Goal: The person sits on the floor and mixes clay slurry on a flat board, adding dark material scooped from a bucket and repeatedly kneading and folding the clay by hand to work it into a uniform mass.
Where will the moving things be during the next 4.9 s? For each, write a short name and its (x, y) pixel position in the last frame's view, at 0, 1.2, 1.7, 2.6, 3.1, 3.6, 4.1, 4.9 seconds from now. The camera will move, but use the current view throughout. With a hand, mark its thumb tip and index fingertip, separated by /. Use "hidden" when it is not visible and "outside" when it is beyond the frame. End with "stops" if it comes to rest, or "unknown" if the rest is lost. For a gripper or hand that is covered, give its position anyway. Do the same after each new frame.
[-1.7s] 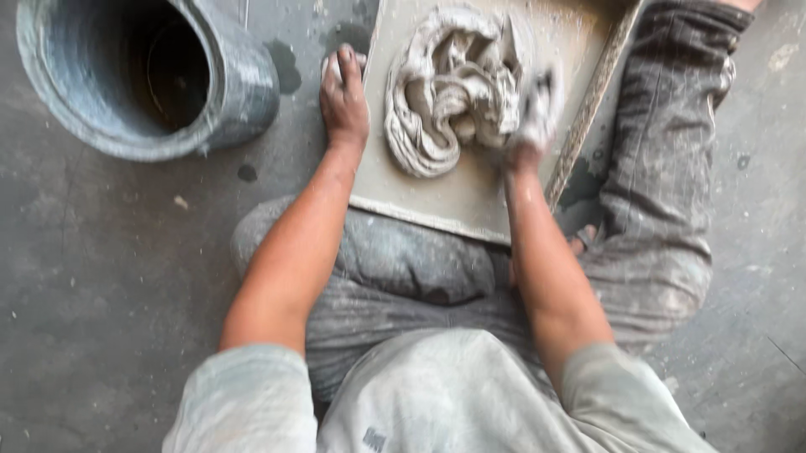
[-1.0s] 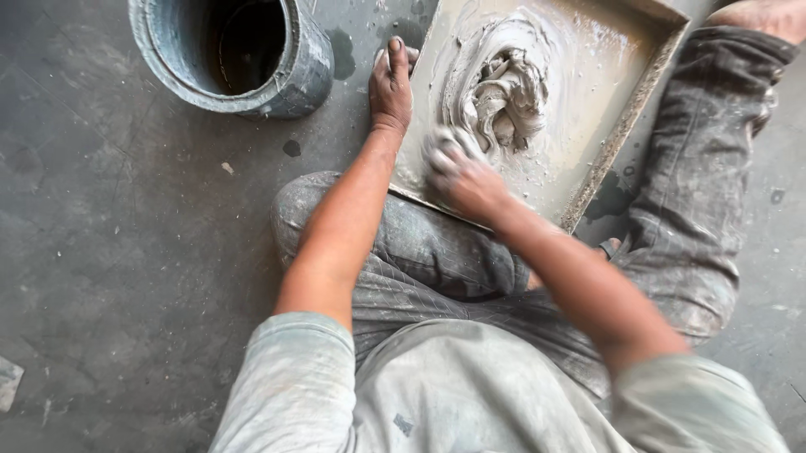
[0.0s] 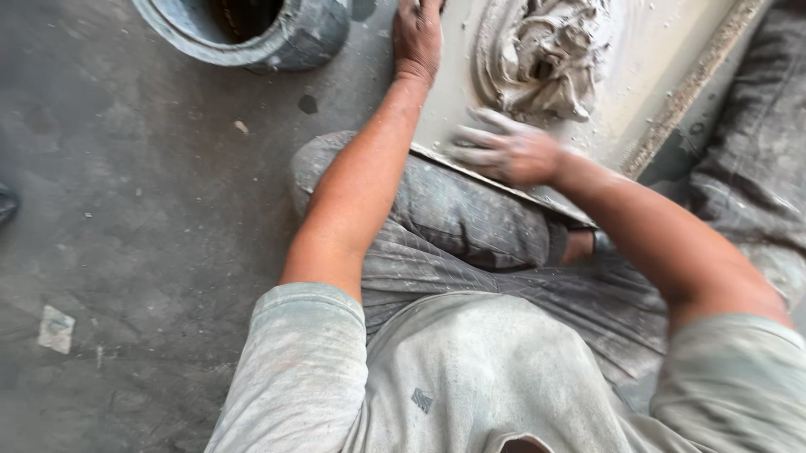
lump of wet grey clay: (544, 57) (551, 33) (535, 21) (555, 20) (567, 20) (564, 32) (548, 18) (545, 49)
left hand: outside outside outside outside outside outside outside/(434, 14) outside/(443, 10)
right hand: (483, 171)/(463, 169) (614, 43)/(581, 28) (493, 129)/(502, 97) unknown

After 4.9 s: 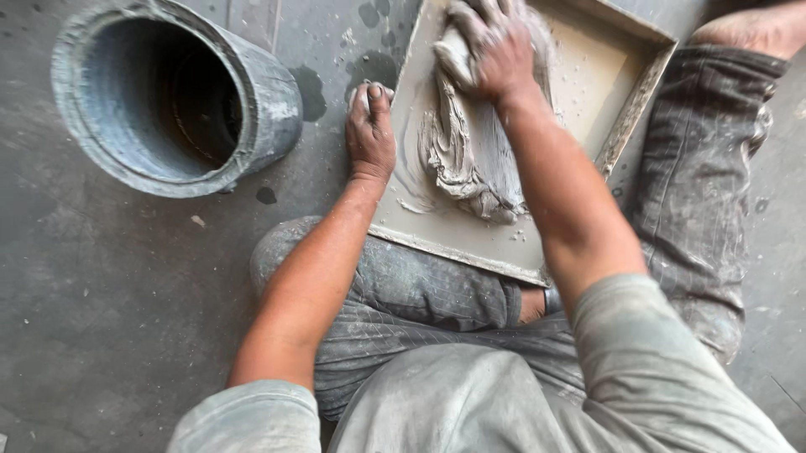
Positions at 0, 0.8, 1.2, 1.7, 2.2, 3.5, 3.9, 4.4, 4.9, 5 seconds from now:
lump of wet grey clay: (479, 132) (486, 126) (480, 127) (511, 143) (478, 138) (508, 127) (509, 94) (506, 128) (506, 107) (525, 96)
left hand: (374, 87)/(385, 99) (373, 81)/(385, 91) (368, 75)/(386, 89) (370, 63)/(390, 75) (372, 83)/(385, 94) (373, 67)/(388, 70) (366, 80)/(387, 94) (372, 72)/(386, 83) (373, 65)/(389, 79) (374, 66)/(389, 79)
right hand: (437, 46)/(451, 8) (457, 107)/(467, 65) (413, 97)/(425, 69) (529, 221)/(517, 199) (419, 65)/(433, 39) (455, 235)/(425, 223) (446, 40)/(453, 3) (547, 133)/(547, 134) (532, 94)/(524, 82) (580, 80)/(573, 64)

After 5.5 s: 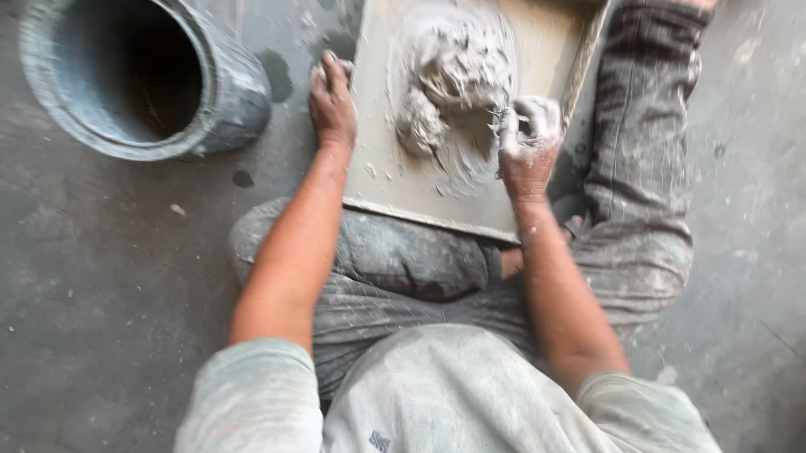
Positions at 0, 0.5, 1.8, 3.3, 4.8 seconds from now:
lump of wet grey clay: (456, 78) (431, 82) (450, 75) (424, 77) (429, 97)
right hand: (503, 110)/(510, 96) (409, 14)/(402, 3) (496, 91)/(474, 91) (492, 3)/outside (469, 141)/(455, 156)

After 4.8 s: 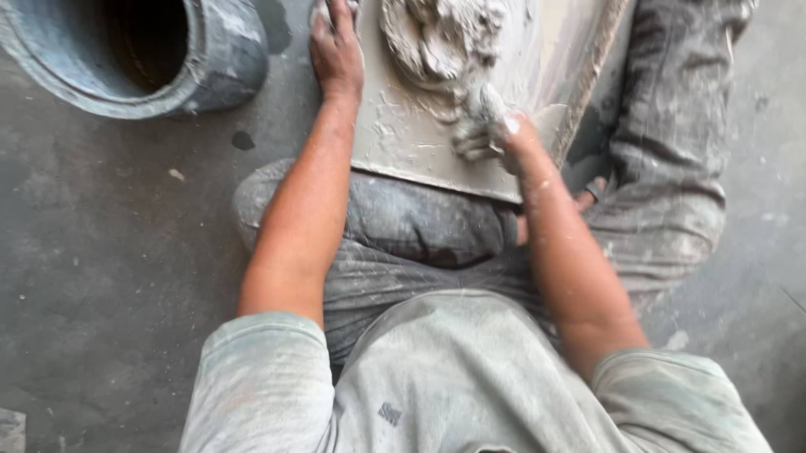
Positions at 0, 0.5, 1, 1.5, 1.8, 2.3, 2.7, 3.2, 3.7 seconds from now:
lump of wet grey clay: (443, 44) (434, 6) (435, 29) (435, 17) (415, 32) (460, 24) (452, 38) (457, 31) (460, 15)
left hand: outside/(349, 3) outside/(353, 6) outside/(357, 3) outside/(359, 4) outside outside outside outside outside/(353, 11)
right hand: (485, 95)/(469, 112) outside (467, 113)/(461, 106) outside outside (397, 131)/(389, 125) (480, 12)/(477, 20) (449, 155)/(418, 149) outside

